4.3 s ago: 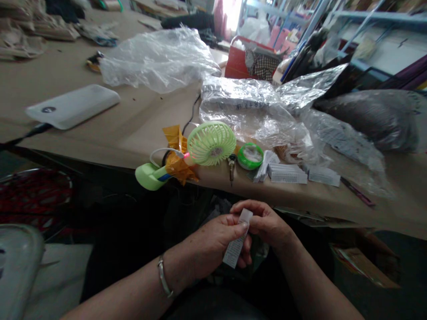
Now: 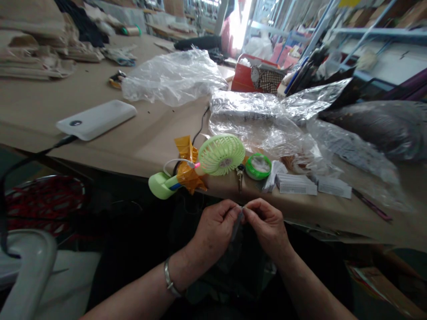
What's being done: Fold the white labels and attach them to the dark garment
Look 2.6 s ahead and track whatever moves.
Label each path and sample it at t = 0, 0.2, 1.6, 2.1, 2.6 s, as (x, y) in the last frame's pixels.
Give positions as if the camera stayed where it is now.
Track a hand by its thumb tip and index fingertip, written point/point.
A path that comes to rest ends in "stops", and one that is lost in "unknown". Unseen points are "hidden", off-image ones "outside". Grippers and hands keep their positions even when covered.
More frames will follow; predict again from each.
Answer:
white printed labels: (239, 220) (229, 225) hidden hidden hidden
left hand: (239, 210)/(243, 217) (222, 218)/(225, 216) outside unknown
right hand: (245, 210)/(245, 215) (245, 223)/(245, 226) (250, 309)/(242, 302) unknown

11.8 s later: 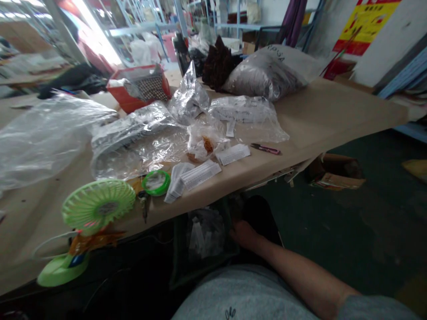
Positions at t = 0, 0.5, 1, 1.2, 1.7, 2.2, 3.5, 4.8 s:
white printed labels: hidden hidden hidden hidden (180, 189) (176, 206) (180, 241) (177, 245)
right hand: (226, 230)/(227, 225) (233, 225)/(232, 224) (156, 207)/(150, 189) (154, 195)/(150, 183) (185, 202)/(177, 194) (186, 213)/(178, 219) (186, 242)/(185, 248) (188, 234)/(178, 243)

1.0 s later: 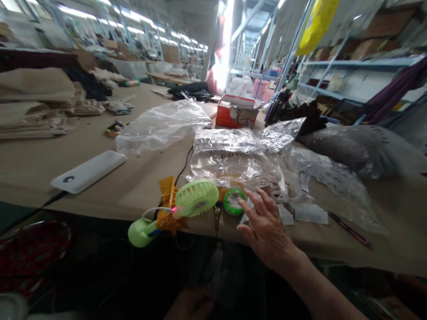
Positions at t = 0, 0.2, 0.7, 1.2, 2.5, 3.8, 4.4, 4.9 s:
white printed labels: hidden hidden (253, 218) (254, 237) (252, 282) (246, 283) (233, 285) (239, 316)
left hand: (215, 304)/(218, 307) (217, 306)/(222, 310) (233, 291)/(237, 300) (250, 255)/(259, 262) (264, 263)/(268, 264) (254, 266)/(258, 265) (241, 262)/(245, 264) (254, 297)/(257, 311)
right hand: (239, 227)/(238, 206) (238, 213)/(237, 199) (252, 234)/(250, 221) (262, 253)/(254, 253) (261, 290)/(253, 293) (263, 281)/(254, 285) (244, 298)/(238, 286) (255, 311)/(231, 282)

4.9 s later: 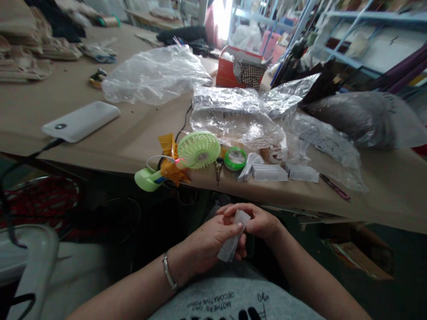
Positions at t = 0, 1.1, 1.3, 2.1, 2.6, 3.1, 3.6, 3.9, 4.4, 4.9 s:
white printed labels: (234, 236) (221, 226) (219, 223) (216, 201) (217, 200) (216, 200) hidden hidden hidden hidden
white printed labels: hidden hidden hidden hidden hidden hidden hidden (248, 179) (241, 202) (241, 209)
left hand: (247, 225)/(249, 234) (233, 212)/(235, 218) (228, 209)/(231, 217) (215, 192)/(219, 197) (215, 190)/(219, 194) (214, 191)/(219, 196) (222, 210)/(226, 206) (230, 207)/(234, 213) (249, 193)/(250, 195) (249, 198)/(251, 200)
right hand: (247, 233)/(228, 217) (231, 205)/(229, 204) (224, 202)/(226, 207) (221, 192)/(221, 195) (222, 189)/(221, 192) (221, 193)/(218, 194) (248, 186)/(247, 174) (251, 186)/(246, 185) (256, 203)/(251, 193) (266, 192)/(260, 191)

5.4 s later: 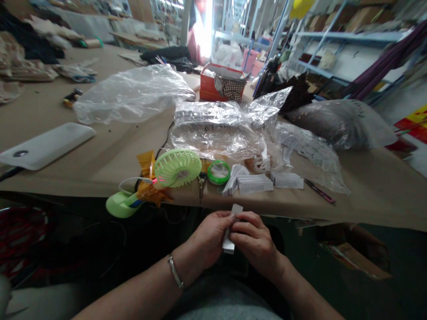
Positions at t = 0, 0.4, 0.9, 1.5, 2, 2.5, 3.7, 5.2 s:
white printed labels: (232, 229) (228, 234) (226, 235) (211, 251) (222, 251) (220, 261) (198, 262) (200, 222)
left hand: (242, 219)/(243, 220) (236, 219)/(237, 222) (234, 222)/(237, 225) (221, 235)/(223, 236) (231, 234)/(237, 239) (232, 242)/(234, 252) (210, 244)/(214, 253) (197, 212)/(203, 217)
right hand: (235, 239)/(227, 241) (273, 201)/(281, 185) (279, 212)/(274, 210) (219, 263)/(210, 265) (245, 240)/(243, 227) (229, 240)/(222, 227) (209, 246)/(203, 225) (204, 210)/(205, 214)

